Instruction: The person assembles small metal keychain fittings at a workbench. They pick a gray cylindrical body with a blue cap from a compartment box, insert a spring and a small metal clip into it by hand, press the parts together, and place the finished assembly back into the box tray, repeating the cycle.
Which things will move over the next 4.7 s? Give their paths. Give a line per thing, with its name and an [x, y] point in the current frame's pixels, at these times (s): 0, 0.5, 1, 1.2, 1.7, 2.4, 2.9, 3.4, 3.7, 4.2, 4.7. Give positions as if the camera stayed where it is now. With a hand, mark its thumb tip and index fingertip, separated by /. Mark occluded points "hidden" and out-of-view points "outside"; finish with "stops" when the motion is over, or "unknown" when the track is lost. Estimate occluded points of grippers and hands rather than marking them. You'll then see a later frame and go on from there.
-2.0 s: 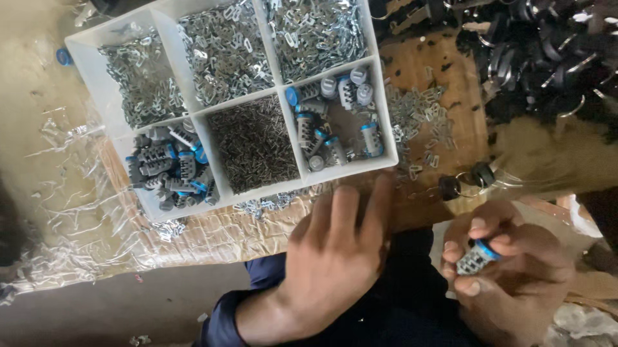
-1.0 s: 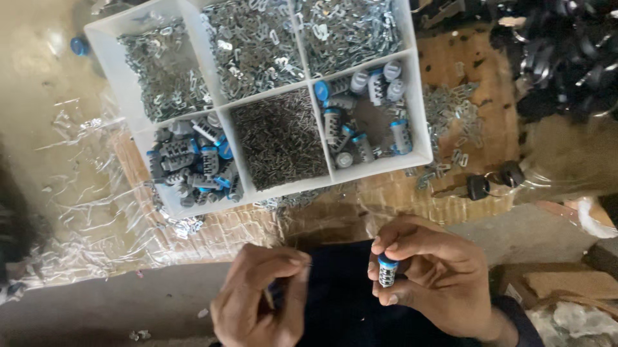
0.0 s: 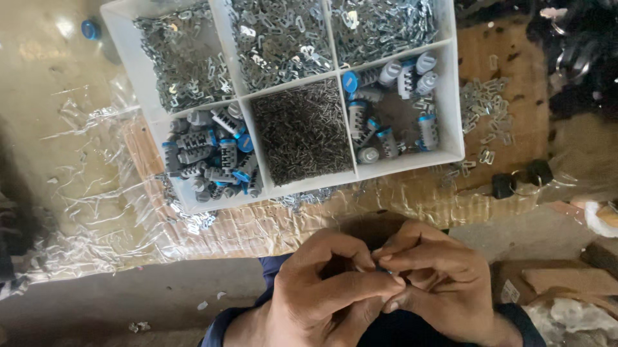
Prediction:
gray cylinder with blue cap: [388, 273] [404, 266] [351, 313] [392, 268] [392, 269] [457, 270] [421, 263] [410, 302] [462, 271] [414, 271] [356, 313]
left hand: [379, 290]/[386, 285] [394, 278]/[384, 274] [346, 306]/[335, 285] [350, 262]/[345, 234] [365, 277]/[358, 280] [419, 244]/[419, 208] [382, 264]/[387, 260] [413, 297]/[408, 271] [412, 234]/[414, 200] [368, 269]/[368, 268] [362, 311]/[356, 287]
right hand: [394, 292]/[390, 259] [399, 291]/[406, 253] [358, 317]/[353, 290] [386, 298]/[392, 254] [394, 293]/[401, 251] [448, 290]/[456, 253] [424, 286]/[432, 245] [419, 304]/[417, 271] [453, 292]/[467, 254] [411, 296]/[420, 254] [370, 313]/[364, 284]

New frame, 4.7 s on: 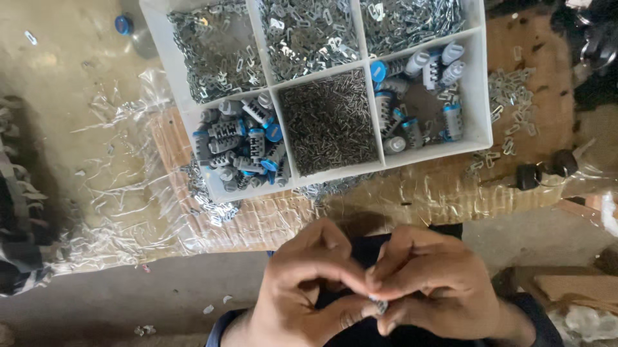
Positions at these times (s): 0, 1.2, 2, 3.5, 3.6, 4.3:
gray cylinder with blue cap: [379, 304] [419, 247] [433, 261] [359, 276] [357, 276] [394, 278]
left hand: [386, 301]/[380, 276] [304, 146]/[301, 141] [344, 114]/[327, 110] [292, 254]/[275, 239] [268, 234]/[245, 211] [270, 252]/[271, 239]
right hand: [390, 306]/[385, 276] [419, 268]/[427, 231] [430, 279]/[439, 241] [360, 297]/[357, 262] [359, 298]/[353, 263] [386, 298]/[393, 260]

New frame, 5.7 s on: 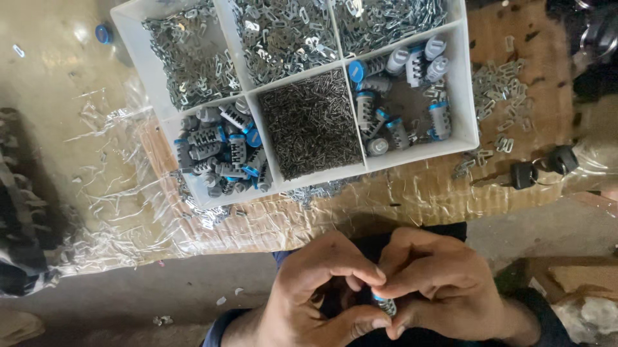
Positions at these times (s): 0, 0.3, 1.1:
gray cylinder with blue cap: [384, 303] [455, 281] [395, 262]
left hand: [376, 314]/[370, 278] [381, 232]/[371, 194] [352, 275]/[349, 271]
right hand: [399, 325]/[388, 289] [451, 301]/[458, 263] [398, 284]/[402, 241]

